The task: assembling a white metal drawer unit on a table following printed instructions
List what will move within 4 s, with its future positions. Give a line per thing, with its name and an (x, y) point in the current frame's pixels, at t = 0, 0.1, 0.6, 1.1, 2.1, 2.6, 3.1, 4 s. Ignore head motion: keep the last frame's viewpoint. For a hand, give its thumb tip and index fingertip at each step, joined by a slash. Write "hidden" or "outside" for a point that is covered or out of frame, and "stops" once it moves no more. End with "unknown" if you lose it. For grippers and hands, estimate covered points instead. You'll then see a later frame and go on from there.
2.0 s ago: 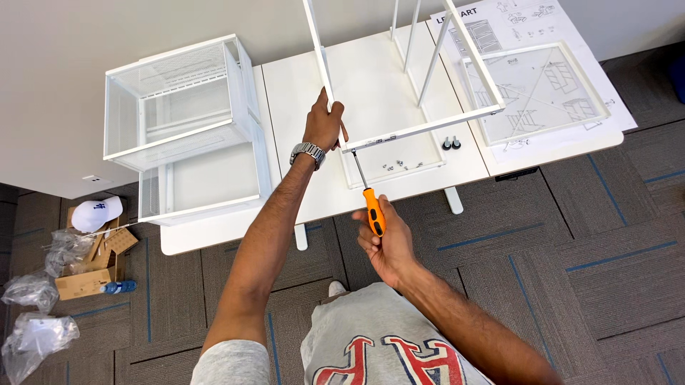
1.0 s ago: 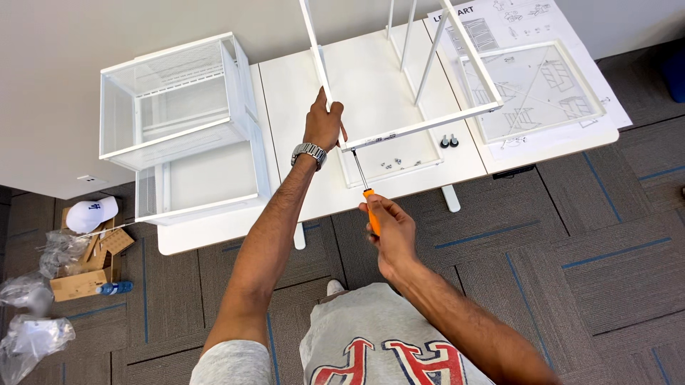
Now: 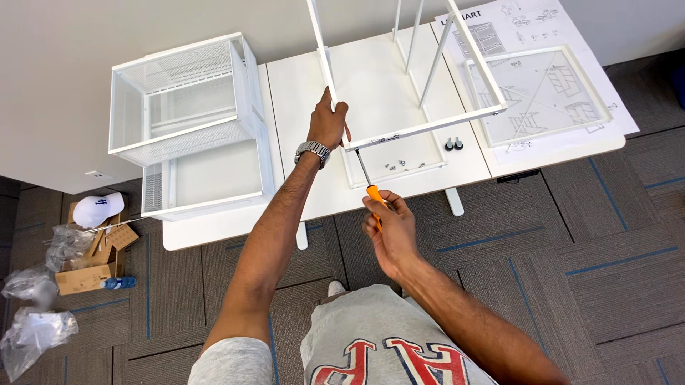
right hand: (367, 197)/(377, 193) (372, 199)/(374, 199) (368, 198)/(373, 196) (375, 187)/(367, 198) (379, 191)/(360, 196) (367, 194)/(373, 194) (375, 188)/(362, 192) (366, 192)/(368, 190)

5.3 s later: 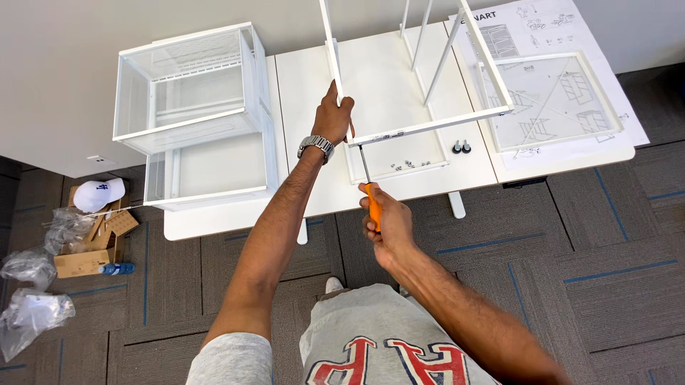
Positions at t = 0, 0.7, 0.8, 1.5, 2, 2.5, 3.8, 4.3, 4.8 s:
orange-handled screwdriver: (370, 189) (371, 186) (368, 188) (372, 186) (370, 182) (372, 184) (425, 193) (448, 180) (443, 179)
left hand: (352, 103)/(338, 80) (352, 100)/(337, 78) (353, 100)/(338, 78) (353, 99)/(337, 75) (356, 99)/(340, 76) (356, 101)/(340, 77) (335, 125)/(340, 128) (377, 166)/(377, 162) (380, 171)/(386, 169)
right hand: (376, 187)/(362, 187) (365, 186)/(367, 186) (364, 187)/(364, 189) (377, 177)/(359, 184) (370, 176)/(364, 181) (375, 175)/(363, 179) (426, 195)/(423, 194) (447, 185)/(448, 179) (442, 184)/(443, 179)

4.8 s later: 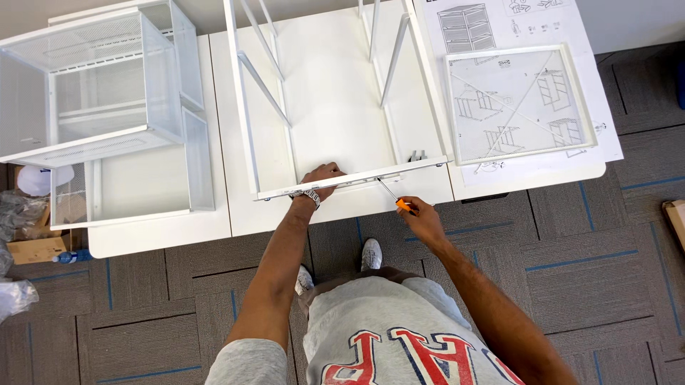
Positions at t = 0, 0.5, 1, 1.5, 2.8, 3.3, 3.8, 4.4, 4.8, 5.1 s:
orange-handled screwdriver: (399, 201) (395, 199) (374, 196) (372, 200) (338, 236) (318, 239) (316, 238) (312, 237) stops
white metal drawer unit frame: (332, 94) (332, 94) (332, 94) (332, 94) (346, 96) (345, 108) (346, 110) (346, 110) (346, 111) (339, 112)
small metal screw: hidden hidden (346, 182) (341, 185) (321, 211) (306, 209) (307, 208) (305, 209) stops
left hand: (336, 183)/(343, 179) (339, 177)/(341, 175) (339, 180)/(340, 178) (339, 184)/(337, 182) (303, 181)/(294, 182) (304, 190)/(294, 182) (303, 191)/(293, 182) (300, 190)/(293, 183) (294, 186)/(292, 185) (296, 192)/(289, 188)
right hand: (396, 209)/(400, 200) (394, 205)/(396, 197) (377, 201)/(373, 189) (376, 205)/(371, 192) (332, 240)/(342, 235) (311, 241)/(321, 237) (310, 242)/(318, 236) stops

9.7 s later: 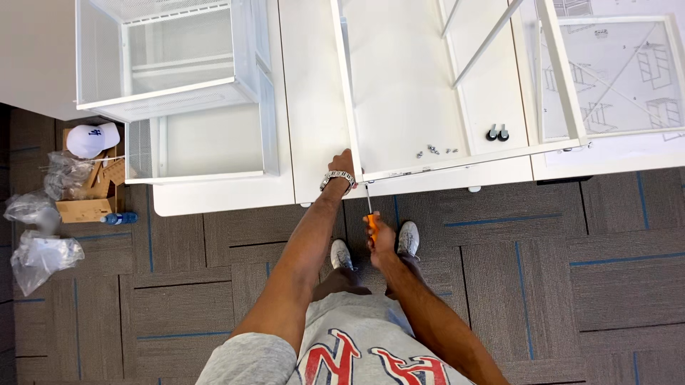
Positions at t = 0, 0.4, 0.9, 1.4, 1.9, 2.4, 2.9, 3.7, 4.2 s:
white metal drawer unit frame: (437, 75) (437, 77) (434, 75) (438, 84) stops
left hand: (356, 166)/(354, 165) (361, 168)/(354, 166) (359, 173)/(349, 161) (359, 176)/(354, 169) (362, 178)/(357, 174) (360, 179)/(354, 175) (364, 182)/(358, 179) stops
right hand: (377, 213)/(366, 219) (372, 217)/(382, 215) (367, 222)/(377, 218) (367, 229)/(377, 226) (371, 228)/(379, 226) (366, 227)/(366, 226) (369, 228)/(361, 226) (376, 226)/(365, 228) (368, 225)/(376, 224)

